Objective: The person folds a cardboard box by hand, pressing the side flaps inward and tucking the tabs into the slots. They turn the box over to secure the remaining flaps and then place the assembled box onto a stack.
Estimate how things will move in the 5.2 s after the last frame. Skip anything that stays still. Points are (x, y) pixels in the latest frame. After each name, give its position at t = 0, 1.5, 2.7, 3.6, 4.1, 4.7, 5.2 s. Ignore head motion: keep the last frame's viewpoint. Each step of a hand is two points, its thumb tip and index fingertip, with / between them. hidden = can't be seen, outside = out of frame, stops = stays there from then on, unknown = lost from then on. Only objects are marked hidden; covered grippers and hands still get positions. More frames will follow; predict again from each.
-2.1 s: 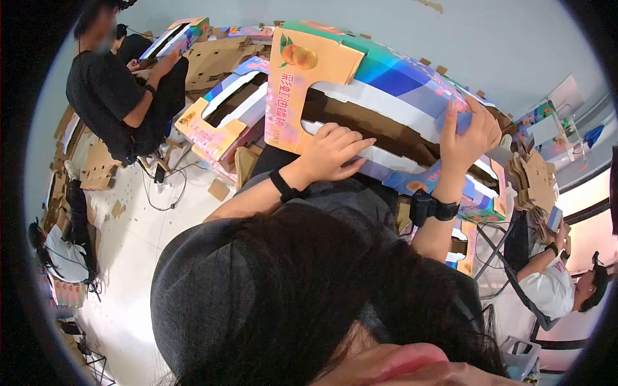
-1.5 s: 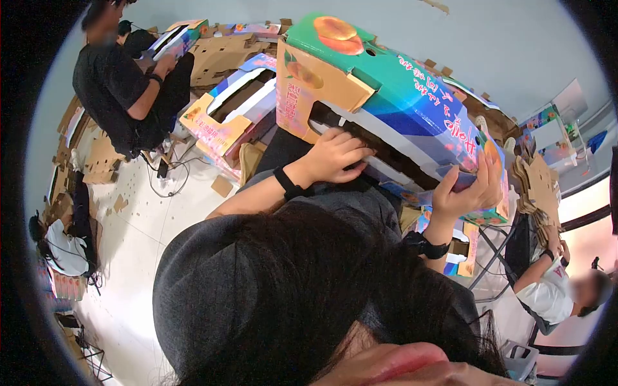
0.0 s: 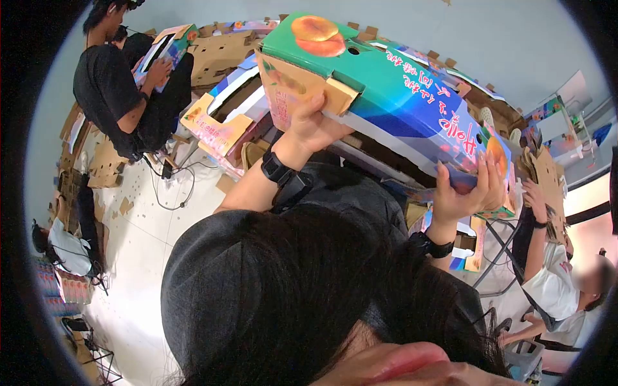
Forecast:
colorful peach-print cardboard box: (388, 114) (426, 83) (447, 105) (445, 101) (442, 103) (424, 104) (477, 156)
left hand: (314, 95)/(351, 72) (298, 110)/(373, 115) (335, 154)/(337, 89) (355, 154)/(346, 78) (348, 150)/(340, 82) (340, 134)/(334, 88) (259, 86)/(302, 94)
right hand: (436, 163)/(482, 153) (482, 188)/(549, 177) (440, 175)/(441, 150) (438, 168)/(473, 157) (380, 182)/(399, 176) (372, 174)/(393, 169) (454, 188)/(467, 199)

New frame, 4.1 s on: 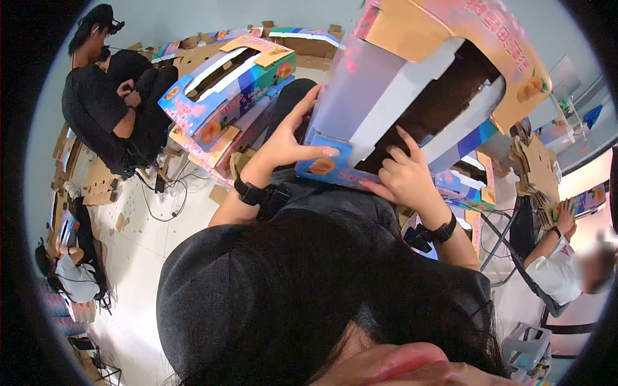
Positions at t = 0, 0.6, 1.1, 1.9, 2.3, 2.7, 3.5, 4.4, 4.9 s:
colorful peach-print cardboard box: (425, 101) (412, 107) (466, 151) (458, 233) (457, 226) (459, 227) (475, 227) stops
colorful peach-print cardboard box: (228, 87) (228, 87) (228, 87) (228, 87) (228, 87) (232, 79) (286, 34) (413, 63) (415, 91)
left hand: (334, 155)/(322, 87) (325, 139)/(317, 93) (242, 97)/(286, 102) (238, 94)/(254, 107) (243, 96)/(256, 104) (250, 81)/(226, 58) (316, 75)/(273, 28) (376, 141)/(331, 82) (312, 125)/(308, 80)
right hand: (369, 185)/(388, 177) (360, 176)/(382, 170) (445, 184)/(459, 194) (441, 226)/(444, 240) (436, 216)/(439, 232) (446, 218)/(451, 220) (420, 167)/(432, 153) (379, 160)/(410, 121) (427, 176)/(427, 146)

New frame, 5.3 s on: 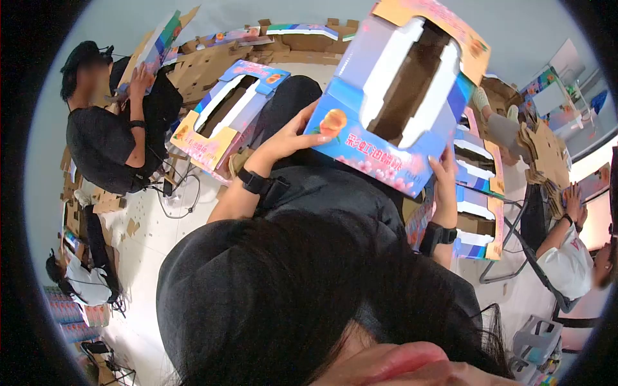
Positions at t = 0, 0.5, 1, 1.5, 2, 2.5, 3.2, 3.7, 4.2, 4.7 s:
colorful peach-print cardboard box: (406, 96) (399, 92) (423, 115) (486, 151) (479, 156) (472, 152) stops
colorful peach-print cardboard box: (229, 111) (229, 111) (229, 111) (229, 111) (229, 111) (229, 111) (229, 108) (255, 50) (325, 75) (335, 69)
left hand: (328, 139)/(328, 103) (320, 142)/(322, 117) (292, 109)/(317, 105) (300, 111)/(320, 112) (304, 116)/(320, 114) (304, 119)/(301, 100) (226, 113)/(222, 124) (228, 58)/(218, 45) (302, 99)/(306, 64) (295, 129)/(282, 81)
right hand: (429, 159)/(441, 140) (370, 178)/(371, 134) (384, 178)/(396, 137) (464, 150)/(483, 144) (452, 142)/(470, 143) (444, 138)/(455, 126) (424, 160)/(425, 155) (412, 131)/(409, 117) (345, 156)/(351, 89) (354, 139)/(372, 101)

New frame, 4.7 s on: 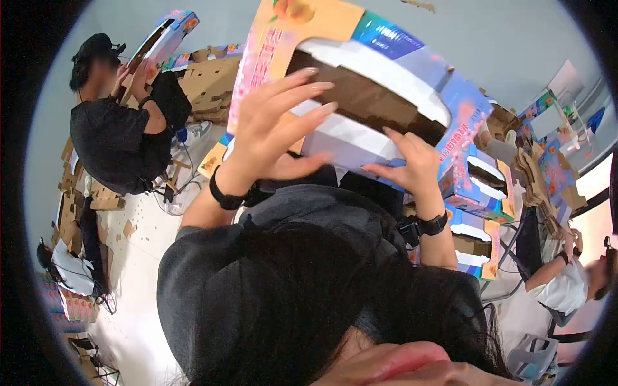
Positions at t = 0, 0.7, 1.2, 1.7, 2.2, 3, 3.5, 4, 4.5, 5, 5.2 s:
colorful peach-print cardboard box: (357, 96) (404, 69) (386, 92) (397, 116) (402, 114) (387, 107) (399, 111) (485, 146) (478, 181) (472, 176) (473, 176)
left hand: (325, 150)/(328, 108) (369, 170)/(330, 97) (322, 152)/(308, 96) (313, 178)/(309, 103) (308, 189)/(305, 104) (321, 160)/(321, 120) (318, 160)/(321, 126) (251, 113)/(275, 112) (238, 117)/(260, 118) (266, 127)/(283, 133) (273, 130)/(290, 139)
right hand: (369, 162)/(388, 129) (369, 129)/(390, 118) (435, 148)/(461, 128) (422, 179)/(420, 155) (427, 176)/(421, 161) (404, 171)/(423, 144) (370, 193)/(376, 153) (451, 176)/(474, 152) (457, 175)/(476, 175) (446, 174)/(465, 167) (448, 178)/(461, 168)

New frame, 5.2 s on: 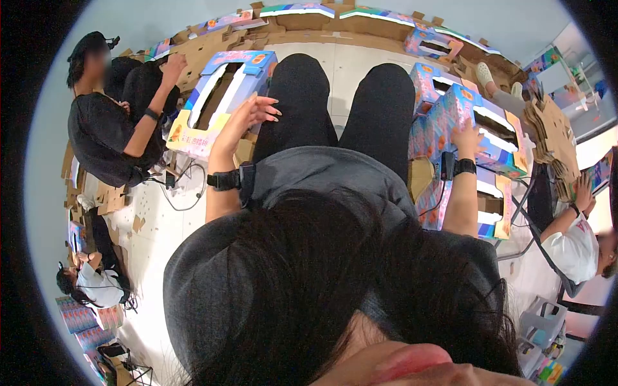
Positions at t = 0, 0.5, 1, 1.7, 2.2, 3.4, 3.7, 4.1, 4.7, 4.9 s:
colorful peach-print cardboard box: (483, 128) (480, 130) (478, 131) (496, 137) stops
colorful peach-print cardboard box: (220, 98) (220, 98) (221, 97) (219, 90) (274, 29) (340, 48) (337, 59) (342, 50) (336, 65) (336, 73)
left hand: (254, 96)/(274, 103) (264, 103)/(277, 107) (241, 126)/(216, 97) (239, 118)/(212, 96) (274, 89)/(237, 41) (322, 115)/(316, 61) (310, 103)/(337, 66) (251, 76)/(316, 61) (241, 103)/(314, 81) (237, 112)/(311, 90)
right hand: (454, 130)/(468, 119) (454, 129)/(466, 117) (449, 130)/(466, 119) (442, 137)/(452, 130) (428, 112)/(448, 106) (359, 80)/(373, 68) (363, 91)/(371, 72) (374, 122)/(374, 104) (447, 118)/(498, 70) (443, 151)/(481, 90)

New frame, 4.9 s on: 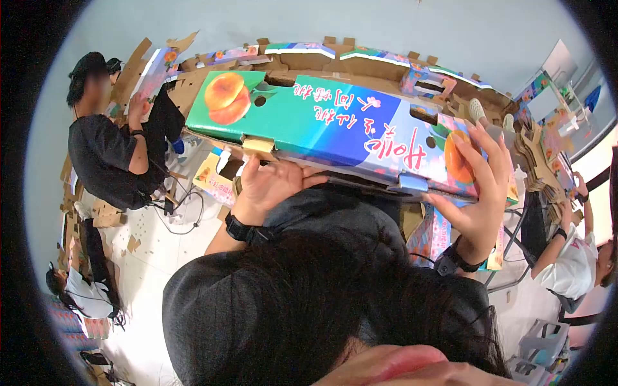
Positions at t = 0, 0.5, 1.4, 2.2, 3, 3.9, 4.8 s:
colorful peach-print cardboard box: (333, 130) (343, 134) (393, 109) (399, 90) (404, 108) (358, 97) (355, 106)
left hand: (245, 155)/(311, 138) (245, 156)/(299, 129) (338, 187)/(342, 157) (333, 163)/(295, 97) (313, 194)/(300, 114) (309, 151)/(288, 106) (305, 143)/(300, 119)
right hand: (428, 194)/(461, 137) (438, 240)/(465, 162) (488, 192)/(497, 141) (438, 181)/(441, 147) (414, 191)/(414, 155) (403, 167)/(403, 149) (408, 150)/(413, 142)

